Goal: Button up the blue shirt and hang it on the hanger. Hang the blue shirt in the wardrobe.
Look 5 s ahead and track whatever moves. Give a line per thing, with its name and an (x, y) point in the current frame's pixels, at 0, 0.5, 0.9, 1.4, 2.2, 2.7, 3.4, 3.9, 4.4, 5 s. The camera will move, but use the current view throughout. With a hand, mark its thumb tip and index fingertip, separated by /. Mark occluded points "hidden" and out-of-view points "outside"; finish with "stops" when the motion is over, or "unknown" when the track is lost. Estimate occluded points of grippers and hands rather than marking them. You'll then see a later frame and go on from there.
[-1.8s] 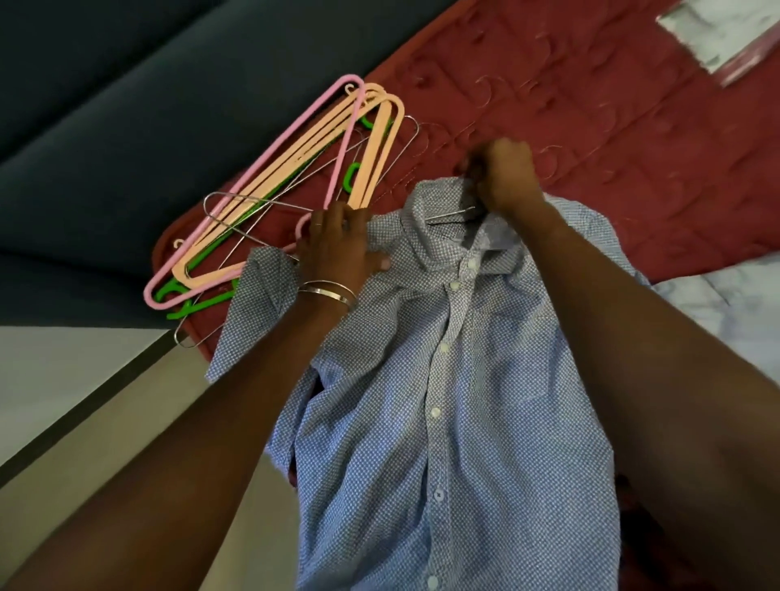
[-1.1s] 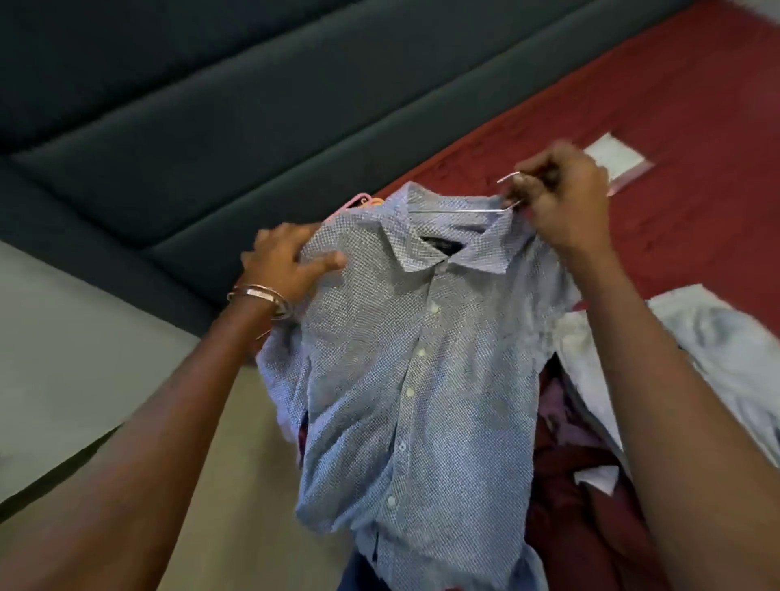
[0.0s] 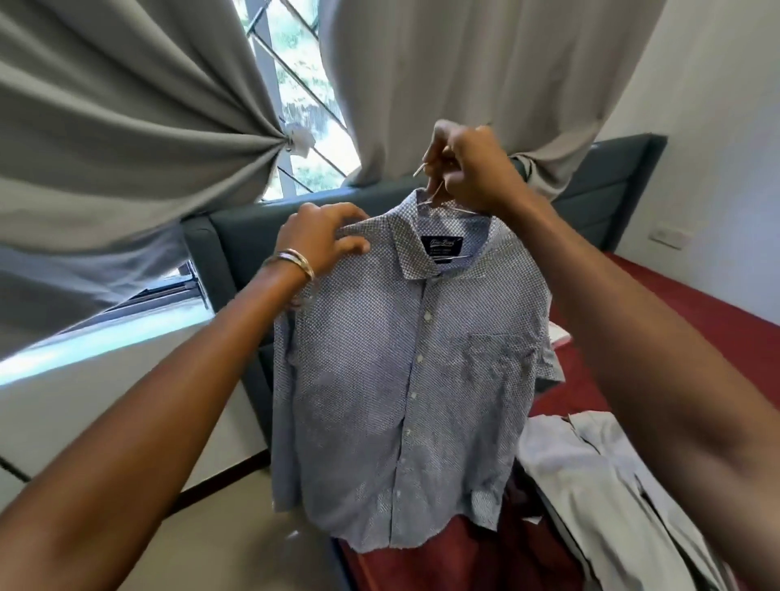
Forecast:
blue patterned shirt: (412, 372) (353, 326) (9, 282) outside hidden hidden hidden hidden hidden hidden
silver wire hanger: (439, 207) (318, 115) outside hidden hidden hidden hidden hidden hidden hidden
left hand: (372, 243)/(363, 215) (297, 125)/(278, 131) outside unknown
right hand: (445, 183)/(431, 168) (302, 65)/(300, 55) outside unknown

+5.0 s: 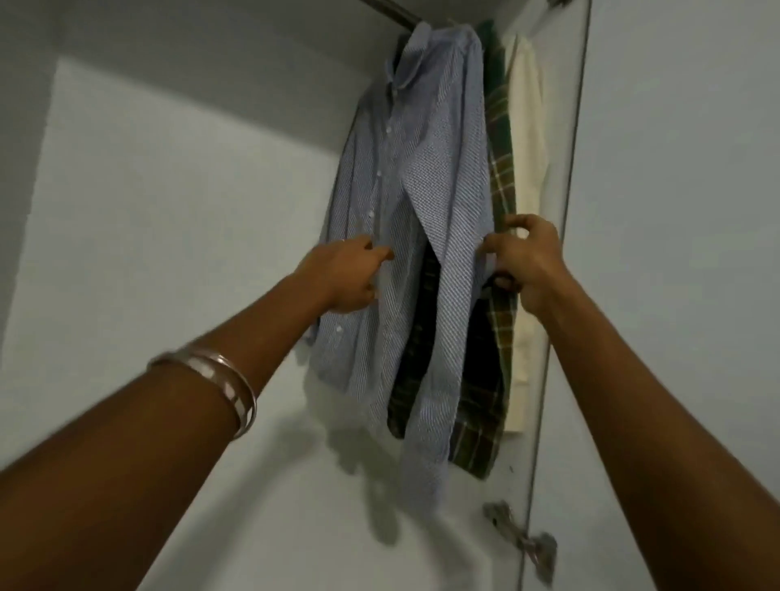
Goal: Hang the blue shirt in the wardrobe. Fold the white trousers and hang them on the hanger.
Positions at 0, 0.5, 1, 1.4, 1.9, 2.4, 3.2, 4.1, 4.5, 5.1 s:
left hand: (375, 289)/(390, 249) outside unknown
right hand: (478, 241)/(494, 223) outside unknown

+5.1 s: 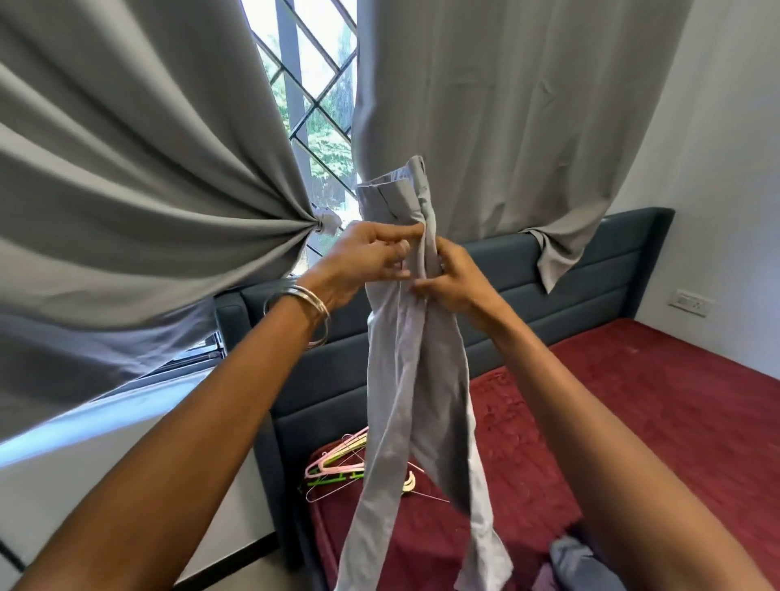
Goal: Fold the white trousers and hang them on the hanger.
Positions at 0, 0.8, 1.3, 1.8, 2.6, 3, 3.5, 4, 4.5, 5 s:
white trousers: (414, 378) (405, 393) (393, 373) (379, 345) (447, 339) (427, 436) (426, 484) (425, 524) (437, 516) (449, 517)
left hand: (410, 245)/(426, 227) (419, 213)/(416, 192) (406, 173)/(402, 146) (372, 139)/(369, 114) (316, 282)/(305, 276) (269, 471)/(268, 459) unknown
right hand: (404, 288)/(400, 250) (432, 268)/(413, 265) (447, 339)/(441, 332) (424, 396)/(423, 394) (553, 335)/(548, 327) (504, 493)/(503, 484) unknown

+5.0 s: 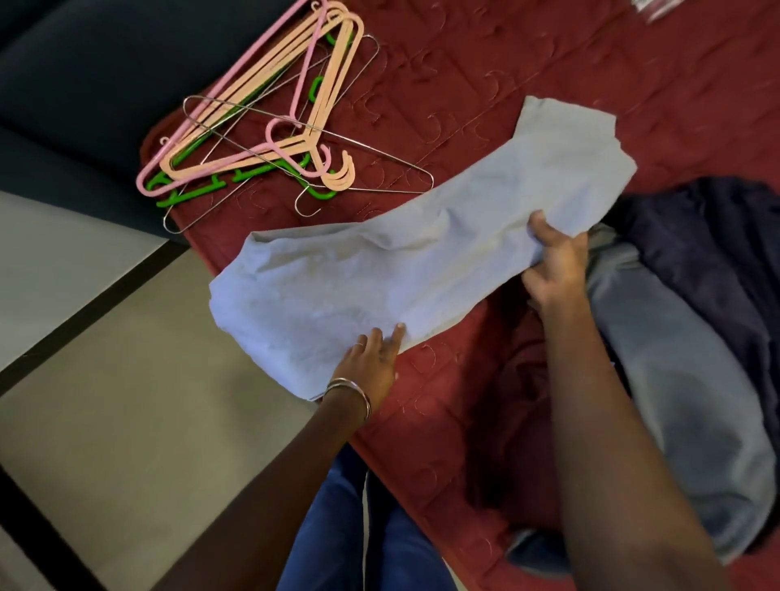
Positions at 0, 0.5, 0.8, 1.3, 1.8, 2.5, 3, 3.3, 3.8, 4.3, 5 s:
white trousers: (420, 262) (450, 252) (431, 258) (416, 243) (454, 228) (442, 243) (442, 237) (443, 244) (452, 246) stops
silver wire hanger: (311, 156) (311, 156) (311, 156) (311, 156) (311, 156) (311, 156) (311, 156) (311, 156) (311, 156) (311, 154) (337, 164)
left hand: (389, 368)/(398, 321) (407, 365)/(405, 288) (410, 362)/(405, 295) (393, 334)/(380, 271) (411, 338)/(413, 276) (405, 275)/(412, 233) (452, 294)/(446, 260) (467, 290)/(481, 258) (432, 290)/(436, 283) (269, 178)/(274, 189) (318, 124)/(324, 155)
right hand: (520, 223)/(541, 203) (581, 150)/(593, 142) (480, 261)/(479, 282) (505, 161)/(496, 155) (615, 136)/(654, 116) (536, 223)/(539, 246) (535, 218)/(563, 229) (576, 189)/(619, 192) (626, 234)/(679, 195) (375, 202)/(374, 182) (330, 170)/(320, 156)

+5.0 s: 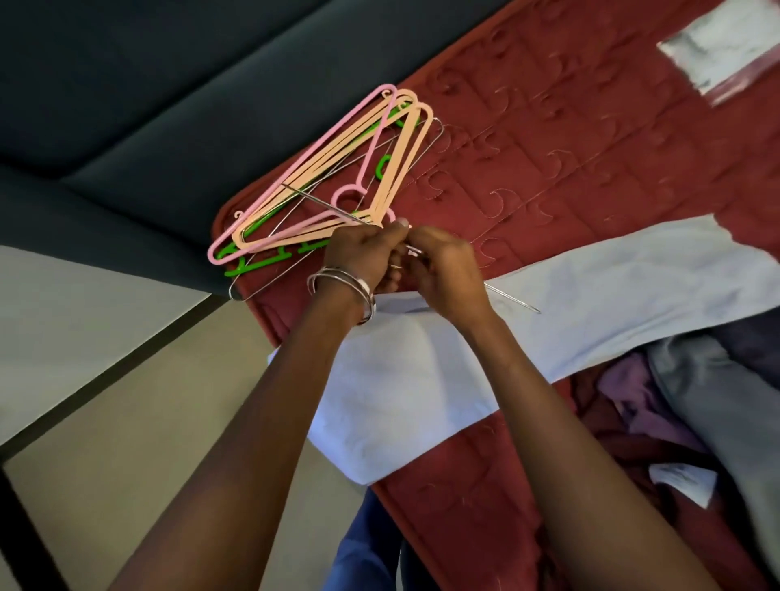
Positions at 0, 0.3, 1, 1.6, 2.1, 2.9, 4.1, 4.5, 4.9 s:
white trousers: (524, 323) (524, 323) (524, 323) (524, 323) (524, 323) (546, 321) (536, 322) (537, 332) (566, 339)
silver wire hanger: (412, 250) (577, 283) outside (722, 246) outside outside outside (769, 341) (636, 342)
pink plastic hanger: (319, 180) (319, 180) (553, 245) (486, 165) (390, 203) stops
left hand: (402, 218)/(406, 246) (471, 266)/(481, 291) (626, 290)/(581, 268) (455, 226)/(457, 223) (565, 275)/(550, 259) (679, 249)/(680, 267) (688, 264)/(682, 286) (713, 326)/(721, 320) (601, 297)/(621, 309)
right hand: (406, 257)/(397, 243) (605, 264)/(597, 257) outside (752, 197)/(751, 196) outside outside (713, 328)/(691, 311) (761, 294)/outside outside

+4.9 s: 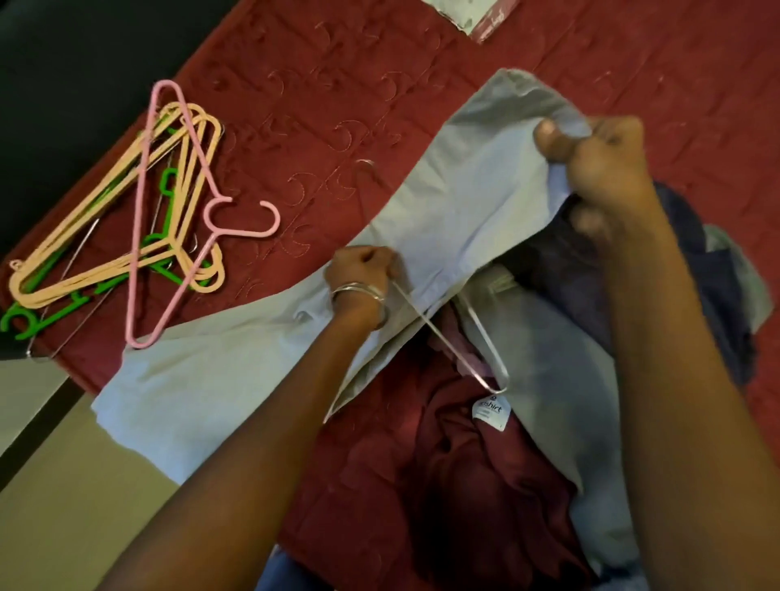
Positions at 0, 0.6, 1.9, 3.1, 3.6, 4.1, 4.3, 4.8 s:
white trousers: (329, 311) (302, 341) (242, 394) hidden hidden hidden hidden hidden
silver wire hanger: (420, 292) (258, 387) (260, 348) hidden hidden hidden hidden hidden
left hand: (390, 257)/(400, 264) (226, 362)/(234, 377) (235, 387)/(188, 357) unknown
right hand: (535, 133)/(535, 156) (397, 292)/(455, 290) (231, 312)/(228, 299) unknown

